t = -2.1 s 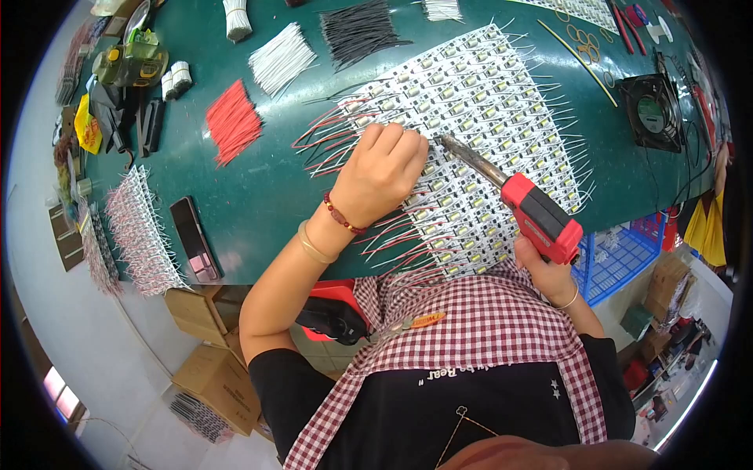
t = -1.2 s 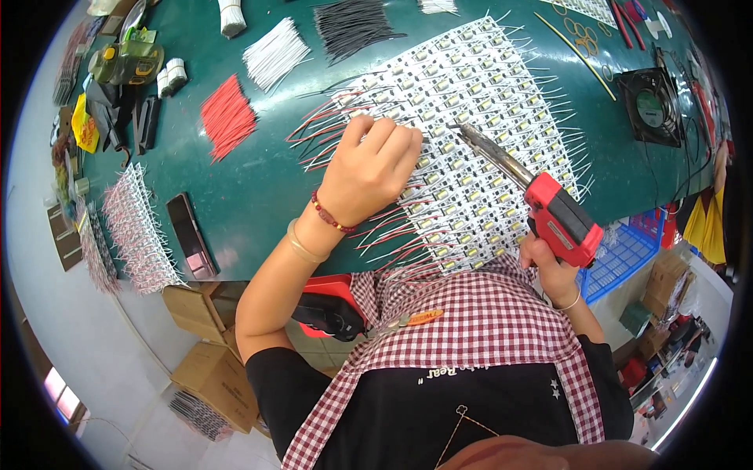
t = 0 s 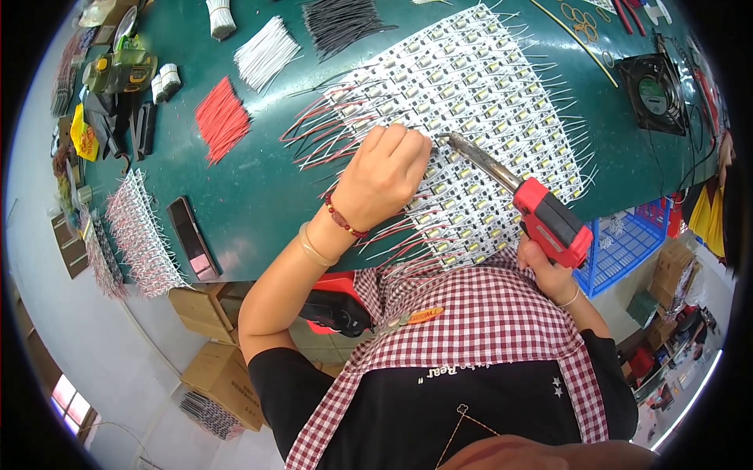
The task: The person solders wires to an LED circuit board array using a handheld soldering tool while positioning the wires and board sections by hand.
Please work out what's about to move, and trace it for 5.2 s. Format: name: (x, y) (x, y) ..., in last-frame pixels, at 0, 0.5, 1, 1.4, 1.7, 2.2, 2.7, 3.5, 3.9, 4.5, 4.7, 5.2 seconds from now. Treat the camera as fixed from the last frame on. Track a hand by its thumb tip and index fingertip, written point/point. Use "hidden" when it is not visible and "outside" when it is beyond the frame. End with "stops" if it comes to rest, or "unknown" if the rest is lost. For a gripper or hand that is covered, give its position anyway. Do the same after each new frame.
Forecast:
red soldering gun: (541, 210) (531, 212) (549, 213) (548, 223) (541, 223) (543, 228) (546, 228) (543, 238) (539, 241) (538, 239) (533, 237) (548, 239)
left hand: (414, 162)/(427, 141) (411, 165)/(424, 143) (410, 163)/(424, 141) (418, 177)/(433, 156) (418, 177)/(434, 155) (418, 180)/(433, 155) (420, 179)/(434, 154) (428, 193)/(444, 172) (431, 191)/(446, 173) (425, 190)/(439, 171) stops
right hand: (524, 243)/(519, 240) (510, 252)/(511, 231) (526, 245)/(524, 241) (528, 255)/(525, 229) (519, 259)/(519, 254) (515, 265)/(517, 249) (518, 262)/(520, 246) (519, 274)/(518, 263) (516, 271)/(517, 260) (516, 270)/(516, 257) (512, 269)/(512, 256) (520, 270)/(516, 259)

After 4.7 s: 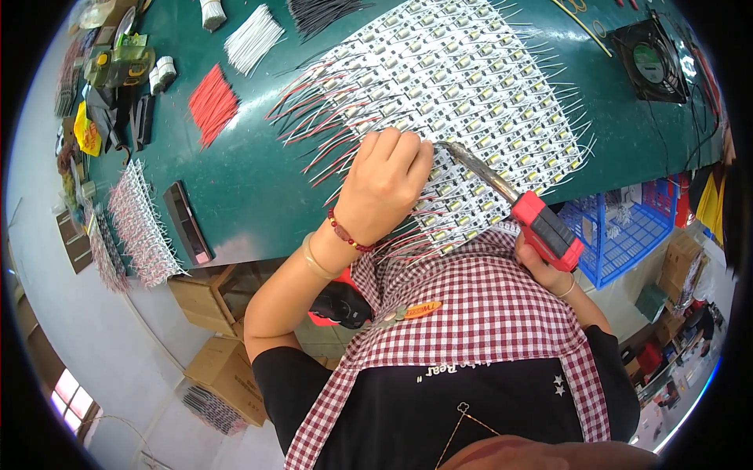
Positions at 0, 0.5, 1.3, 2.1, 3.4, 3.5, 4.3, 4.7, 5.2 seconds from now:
red soldering gun: (535, 219) (550, 220) (537, 227) (536, 227) (536, 234) (535, 234) (546, 235) (567, 208) (541, 198)
left hand: (416, 164)/(430, 144) (411, 162)/(423, 144) (421, 175)/(434, 152) (421, 174)/(431, 152) (423, 184)/(439, 165) (422, 184)/(439, 164) (423, 182)/(438, 162) (410, 183)/(422, 170) (480, 234)/(480, 228)
right hand: (513, 253)/(514, 240) (521, 253)/(517, 242) (515, 261)/(517, 252) (514, 260)/(516, 252) (515, 267)/(518, 260) (514, 265)/(518, 259) (516, 267)/(521, 260) (550, 244)/(537, 201) (490, 234)/(496, 214)

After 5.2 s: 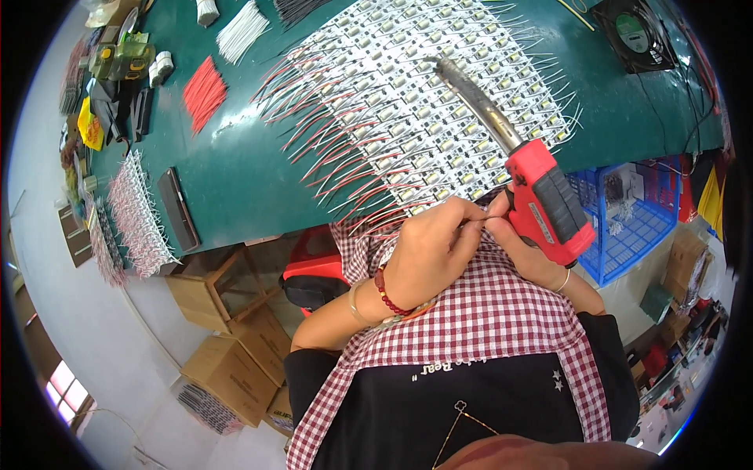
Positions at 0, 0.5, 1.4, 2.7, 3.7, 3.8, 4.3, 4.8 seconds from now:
red soldering gun: (539, 186) (527, 177) (548, 233) (549, 248) (552, 250) (553, 252) (556, 254) (560, 257)
left hand: (475, 224)/(475, 217) (462, 214)/(465, 206) (416, 184)/(433, 164) (422, 194)/(440, 176) (419, 187)/(435, 178) (420, 188)/(436, 179) (426, 191)/(438, 179) (433, 200)/(446, 186)
right hand: (486, 224)/(492, 203) (485, 220)/(487, 197) (522, 264)/(525, 254) (520, 276)/(524, 266) (522, 278)/(525, 271) (522, 279)/(525, 271) (525, 282)/(528, 271) (529, 283)/(531, 270)

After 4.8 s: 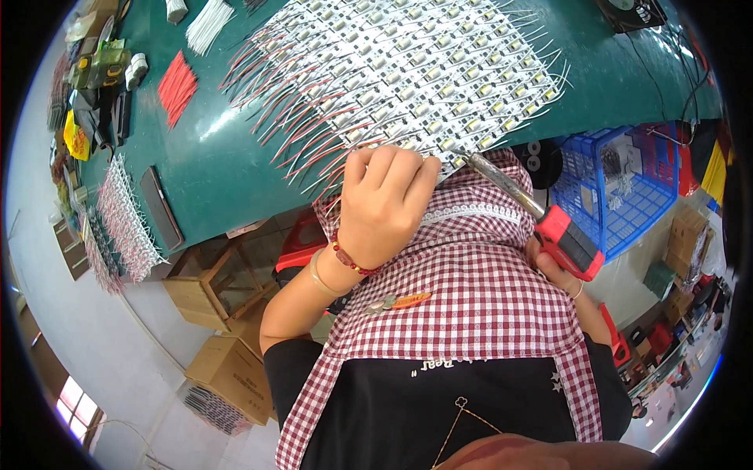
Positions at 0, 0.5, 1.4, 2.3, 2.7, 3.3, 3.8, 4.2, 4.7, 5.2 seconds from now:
red soldering gun: (559, 233) (556, 239) (561, 239) (575, 207) (591, 132) (594, 82) (591, 76) (587, 64) (596, 59) (591, 45)
left hand: (419, 177)/(431, 160) (429, 186)/(437, 164) (427, 181)/(432, 161) (391, 170)/(393, 167) (250, 50)/(240, 55) outside (234, 17)/(218, 13) (234, 34)/(226, 33) (220, 33)/(214, 25) (214, 20)/(227, 12)
right hand: (528, 261)/(529, 248) (527, 267)/(532, 254) (528, 266)/(531, 252) (547, 236)/(537, 224) (579, 165)/(556, 137) (584, 112)/(556, 87) (580, 104)/(550, 81) (574, 95)/(547, 69) (584, 90)/(556, 62) (578, 78)/(550, 53)

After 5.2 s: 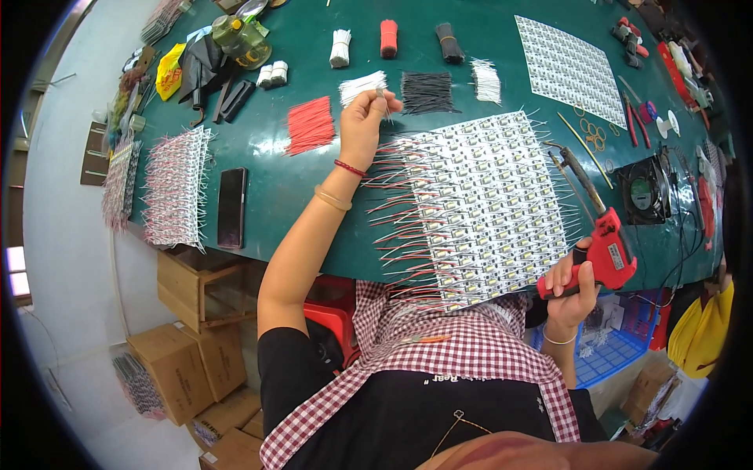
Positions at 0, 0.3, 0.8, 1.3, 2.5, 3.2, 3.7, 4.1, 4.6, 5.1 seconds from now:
red soldering gun: (607, 242) (607, 241) (540, 194) (529, 205) (571, 199) (530, 187) (528, 190) (528, 193) stops
small bunch of white wires: (384, 105) (396, 106) (501, 231) (502, 239) (427, 153) (446, 141) (447, 142) (450, 144) stops
left hand: (382, 97)/(393, 97) (396, 109)/(405, 109) (493, 234)/(499, 235) (489, 242)/(494, 244) (422, 158)/(423, 153) (427, 153)/(440, 142) (429, 156)/(443, 144) (433, 159)/(437, 150) (433, 161)/(443, 148) (434, 162)/(444, 149)
right hand: (590, 262)/(582, 240) (588, 261)/(581, 237) (507, 235)/(519, 220) (506, 243)/(521, 215) (550, 227)/(547, 214) (513, 213)/(516, 212) (509, 219)/(514, 215) (509, 223)/(514, 216) (513, 227)/(517, 220) (511, 228)/(516, 224)

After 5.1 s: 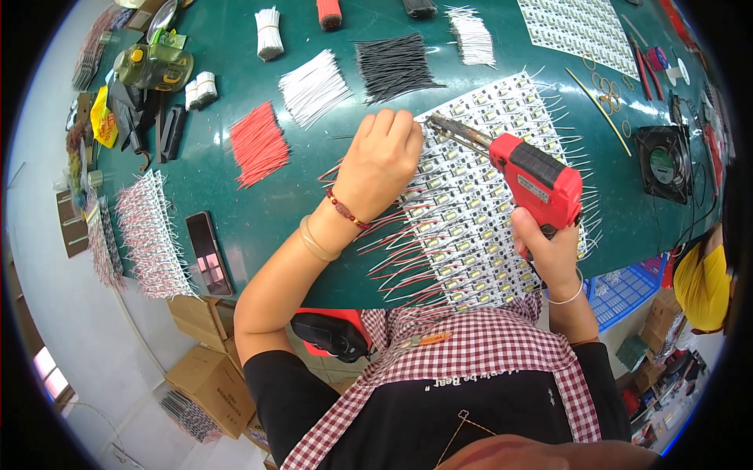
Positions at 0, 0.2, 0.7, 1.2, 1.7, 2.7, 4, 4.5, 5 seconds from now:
red soldering gun: (527, 173) (526, 175) (552, 175) (554, 191) (544, 199) (564, 206) (569, 222) (552, 229) (555, 231)
small bunch of white wires: (422, 122) (424, 124) (426, 125) (434, 139) (438, 144) (445, 150) (446, 158) (454, 172) (453, 171)
left hand: (403, 145)/(412, 127) (405, 147)/(413, 130) (408, 147)/(409, 139) (412, 159)/(428, 141) (417, 164)/(432, 146) (422, 173)/(438, 154) (426, 182)/(439, 162) (431, 192)/(449, 172) (437, 195)/(439, 181)
right hand: (507, 214)/(512, 206) (508, 215)/(513, 208) (535, 214)/(530, 206) (537, 228)/(534, 229) (525, 237)/(527, 227) (539, 244)/(539, 242) (546, 256)/(545, 233) (539, 260)/(535, 245) (531, 269)/(537, 241)

